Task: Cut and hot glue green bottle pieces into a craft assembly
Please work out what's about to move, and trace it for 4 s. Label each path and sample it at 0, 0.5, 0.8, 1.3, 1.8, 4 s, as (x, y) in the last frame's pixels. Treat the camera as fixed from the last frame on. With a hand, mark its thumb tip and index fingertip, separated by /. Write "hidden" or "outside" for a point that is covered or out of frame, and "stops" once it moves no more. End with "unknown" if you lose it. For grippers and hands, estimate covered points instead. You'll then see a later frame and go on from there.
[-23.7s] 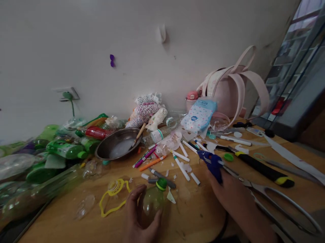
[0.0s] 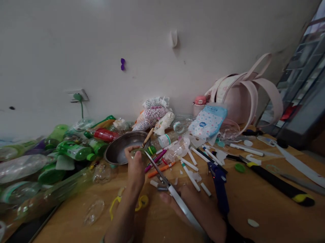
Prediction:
green bottle top with cap: (142, 157) (145, 156) (148, 157) (146, 158) (149, 154) (148, 158)
left hand: (139, 150)/(135, 150) (142, 150)/(139, 149) (150, 153)/(145, 151) (146, 154)/(144, 150) (148, 153)/(140, 145) (154, 153)/(145, 142)
right hand: (168, 194)/(171, 203) (165, 194)/(174, 215) unknown

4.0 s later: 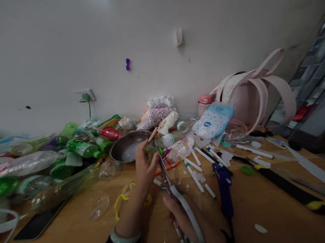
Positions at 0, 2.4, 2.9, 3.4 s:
large scissors with white-grey handles: (171, 187) (173, 202) (171, 200) (171, 207)
left hand: (157, 153)/(149, 141) (152, 162)/(146, 153) (144, 155)/(144, 152) (149, 157)/(146, 154)
right hand: (164, 196)/(166, 215) (166, 210)/(171, 225) (169, 206)/(167, 217) (162, 225)/(170, 236)

